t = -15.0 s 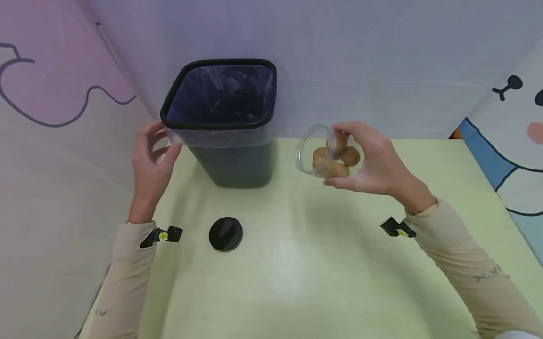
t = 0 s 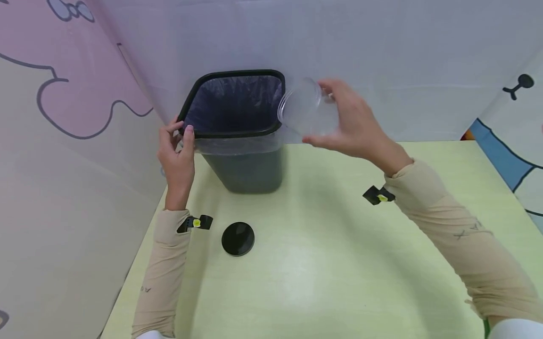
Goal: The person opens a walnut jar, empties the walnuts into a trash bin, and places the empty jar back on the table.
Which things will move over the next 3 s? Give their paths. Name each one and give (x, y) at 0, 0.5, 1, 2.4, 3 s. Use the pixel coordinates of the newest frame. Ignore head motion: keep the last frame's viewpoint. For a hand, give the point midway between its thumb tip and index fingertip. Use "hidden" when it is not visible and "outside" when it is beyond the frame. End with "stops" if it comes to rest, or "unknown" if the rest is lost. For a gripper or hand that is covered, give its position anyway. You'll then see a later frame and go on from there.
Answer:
clear plastic jar: (308, 110) (314, 119) (317, 138) (318, 185) (319, 203)
right hand: (309, 112) (314, 125) (317, 143) (320, 186) (321, 205)

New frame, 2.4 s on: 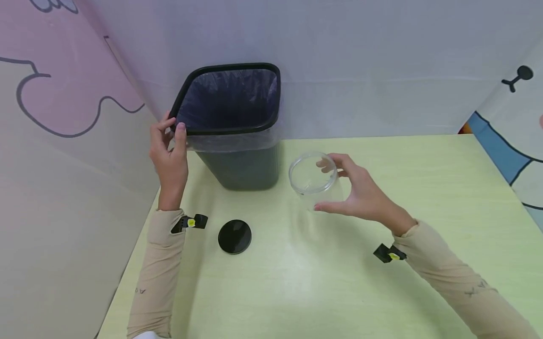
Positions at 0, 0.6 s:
clear plastic jar: (316, 183) (317, 201)
right hand: (317, 184) (319, 204)

